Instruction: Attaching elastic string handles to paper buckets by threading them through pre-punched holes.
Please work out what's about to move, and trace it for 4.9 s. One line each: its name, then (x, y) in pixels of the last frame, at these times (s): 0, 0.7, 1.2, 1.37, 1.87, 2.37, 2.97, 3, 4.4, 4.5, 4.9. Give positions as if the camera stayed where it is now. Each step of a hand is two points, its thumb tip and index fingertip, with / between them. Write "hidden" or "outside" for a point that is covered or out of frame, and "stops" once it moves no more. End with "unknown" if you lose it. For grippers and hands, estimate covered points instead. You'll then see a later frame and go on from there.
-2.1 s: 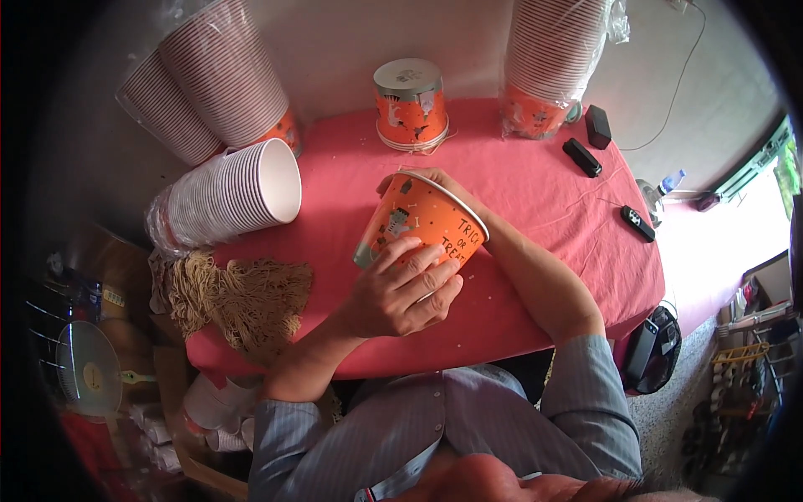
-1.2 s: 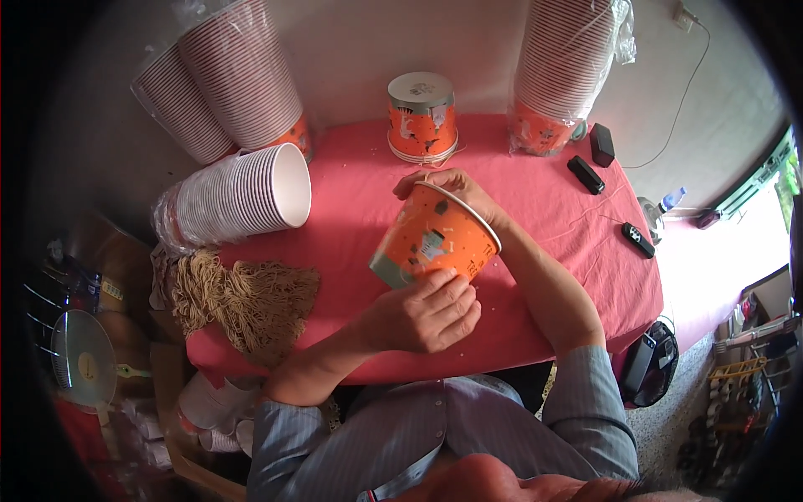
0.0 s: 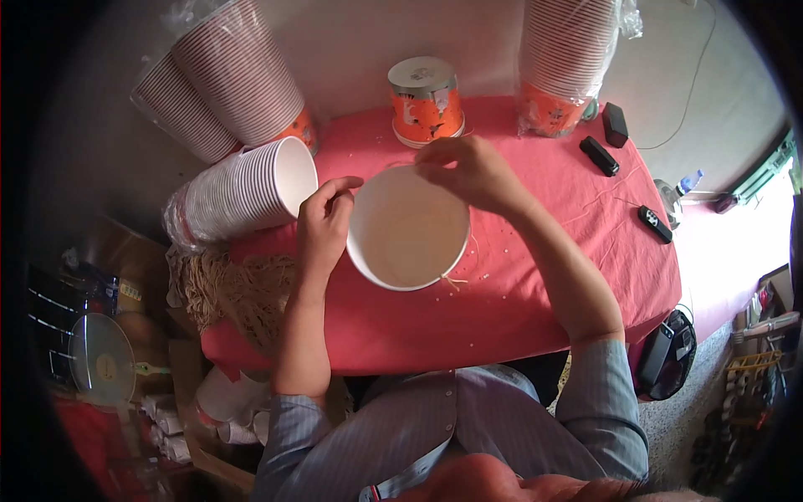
orange paper bucket: (409, 228) (424, 230) (429, 194) (409, 175) (436, 234) (455, 244) (465, 263) (466, 262) (432, 206) stops
tan elastic string: (437, 176) (442, 129) (420, 167) (412, 181) (448, 118) (449, 120) (421, 123) (420, 122) (381, 189) stops
left hand: (350, 194)/(360, 180) (360, 194)/(368, 195) (374, 200)/(383, 190) (383, 207)/(392, 195) (403, 190)/(400, 181) (407, 192)/(416, 190) (399, 214)/(402, 218) (398, 215)/(400, 220) (360, 208)/(356, 196) (348, 200)/(347, 191) (372, 193)/(370, 182)
right hand: (426, 172)/(424, 166) (443, 132)/(437, 141) (445, 155)/(446, 151) (421, 184)/(427, 180) (450, 119)/(446, 121) (443, 122)/(441, 129) (430, 136)/(430, 138) (429, 136)/(429, 138) (395, 197)/(399, 189) (396, 195)/(401, 187) (401, 190)/(405, 182)

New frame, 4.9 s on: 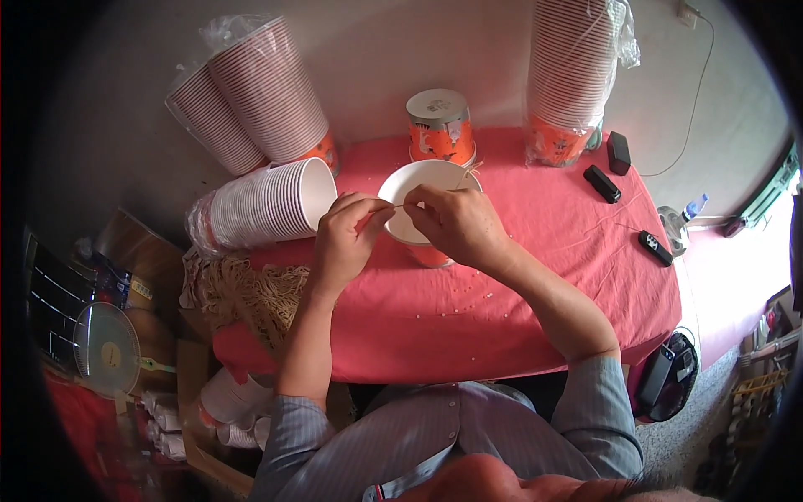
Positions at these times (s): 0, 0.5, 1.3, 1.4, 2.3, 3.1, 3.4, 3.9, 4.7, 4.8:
orange paper bucket: (429, 208) (429, 208) (429, 208) (429, 208) (463, 245) (468, 252) (466, 252) (460, 253) (451, 249) (450, 249)
tan elastic string: (400, 206) (390, 217) (396, 238) (395, 239) (401, 245) (400, 256) (400, 257) (399, 254) stops
left hand: (388, 213)/(387, 203) (369, 211)/(372, 217) (393, 239)/(394, 244) (391, 238)/(387, 240) (372, 256)/(373, 246) (383, 244)/(396, 233) (384, 247)/(397, 234) (380, 255)/(396, 245) (386, 255)/(389, 255) (382, 253)/(386, 255)
right hand: (414, 211)/(418, 205) (410, 264)/(406, 233) (415, 243)/(405, 236) (410, 241)/(408, 235) (419, 239)/(417, 244) (415, 251)/(418, 254) (414, 252)/(419, 254) (409, 250)/(410, 252) stops

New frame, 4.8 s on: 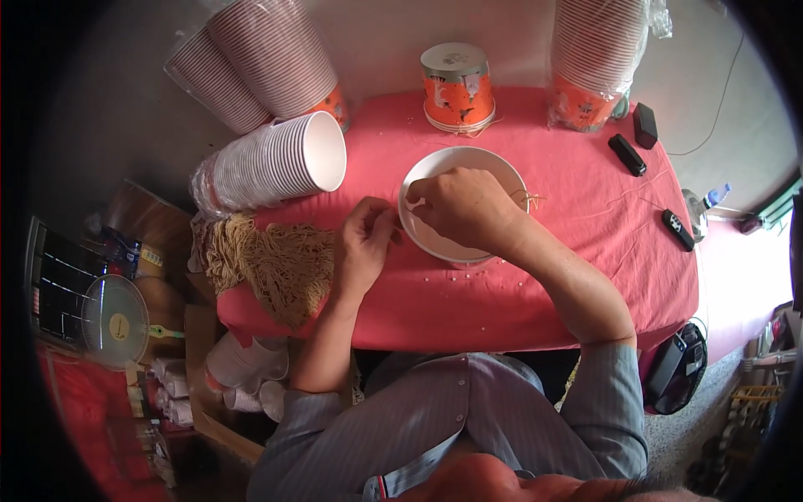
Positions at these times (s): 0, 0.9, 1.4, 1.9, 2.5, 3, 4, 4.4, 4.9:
tan elastic string: (412, 207) (436, 220) (450, 228) (450, 229) (420, 214) (417, 216) (384, 189) (416, 205) (436, 183)
left hand: (390, 211)/(394, 213) (389, 196)/(399, 182) (407, 209)/(415, 187) (417, 222)/(417, 202) (409, 221)/(410, 202) (407, 218)/(411, 207) (368, 175)/(370, 169) (399, 177)/(406, 158) (420, 171)/(422, 175)
right hand: (419, 207)/(420, 204) (430, 219)/(425, 202) (429, 206)/(428, 201) (431, 205)/(431, 203) (428, 209)/(425, 209) (429, 214)/(427, 210) (395, 201)/(393, 183) (401, 162)/(400, 173) (449, 125)/(440, 141)

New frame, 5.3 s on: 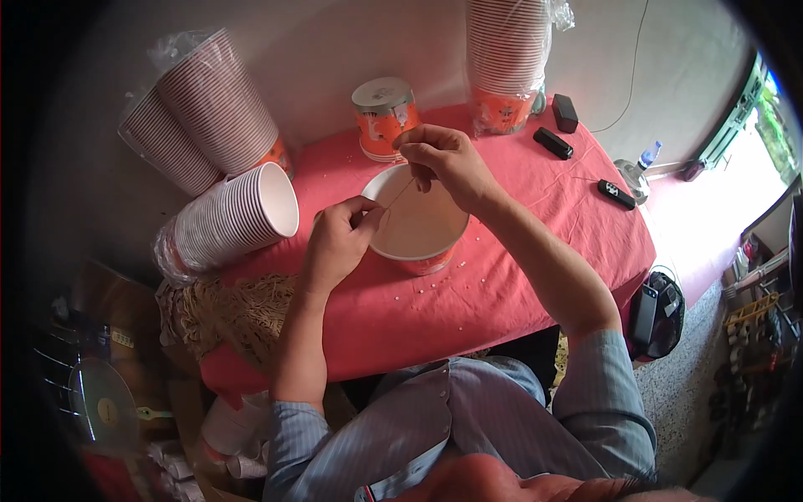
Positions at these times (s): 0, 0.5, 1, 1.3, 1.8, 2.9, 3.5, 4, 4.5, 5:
orange paper bucket: (415, 218) (415, 218) (415, 218) (415, 218) (415, 218) (419, 222) (429, 225) (413, 213) (424, 210) (431, 206)
tan elastic string: (399, 196) (388, 214) (384, 218) (391, 208) (396, 209) (398, 200) (389, 223) (381, 203) (399, 212) (379, 208)
left hand: (378, 211)/(378, 211) (376, 217)/(374, 220) (378, 218)/(380, 217) (376, 218)/(379, 217) (375, 213)/(379, 218) (365, 214)/(377, 222) (379, 214)/(392, 217) (357, 210)/(380, 202) (388, 218)/(400, 215) (380, 215)/(394, 216)
right hand: (405, 146)/(398, 150) (413, 204)/(409, 201) (398, 219)/(392, 209) (415, 205)/(413, 203) (424, 212)/(425, 207) (423, 176)/(425, 173) (388, 206)/(383, 204) (402, 194)/(399, 193) (391, 200)/(387, 200) (390, 203)/(386, 199)

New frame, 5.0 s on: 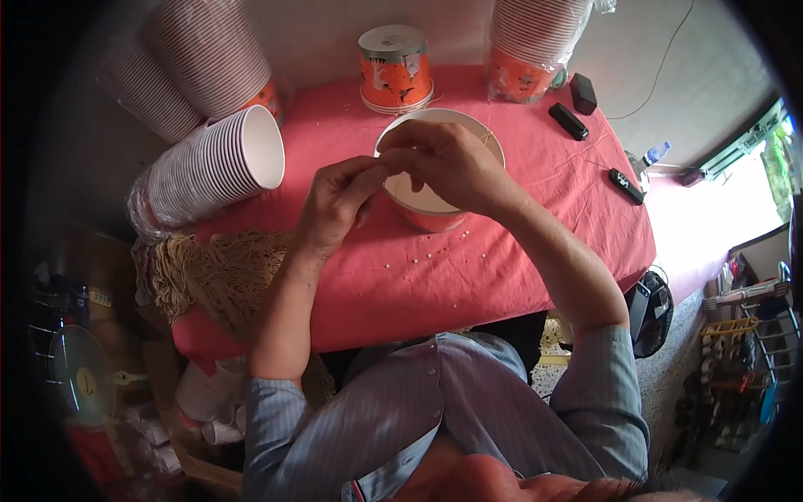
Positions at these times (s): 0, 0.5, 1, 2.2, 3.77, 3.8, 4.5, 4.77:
tan elastic string: (380, 163) (385, 177) (390, 170) (386, 172) (403, 180) stops
left hand: (380, 171)/(395, 174) (373, 163)/(389, 169) (377, 161)/(389, 169) (370, 157)/(380, 164) (391, 182)/(397, 178) (392, 182)/(398, 178) (386, 174)/(396, 178) (383, 173)/(395, 180)
right hand: (394, 159)/(389, 154) (395, 171)/(403, 167) (403, 172)/(403, 162) (408, 174)/(405, 163) (405, 165)/(408, 165) (405, 166)/(407, 165) (408, 179)/(405, 169) (410, 175)/(408, 169)

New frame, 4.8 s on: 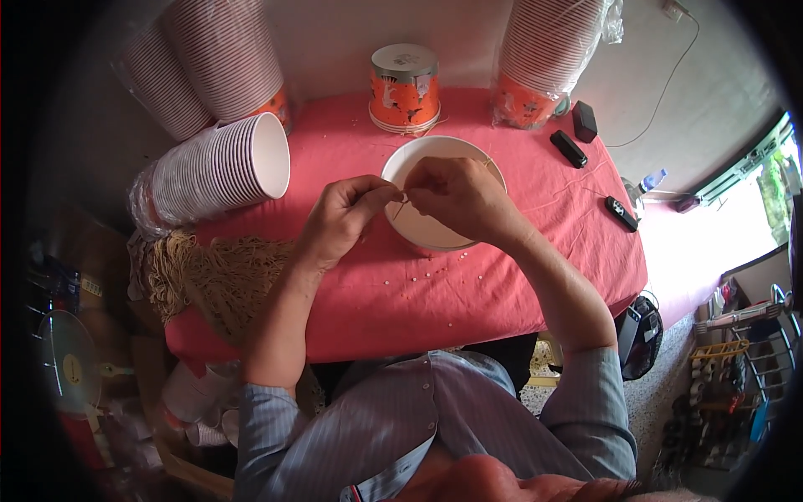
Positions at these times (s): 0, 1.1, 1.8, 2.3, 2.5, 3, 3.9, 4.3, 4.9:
left hand: (390, 192)/(400, 199) (396, 201)/(404, 207) (391, 197)/(400, 201) (394, 198)/(401, 198) (394, 195)/(401, 195) (392, 191)/(398, 194) (394, 198)/(399, 199) (381, 186)/(395, 190) (358, 170)/(368, 175)

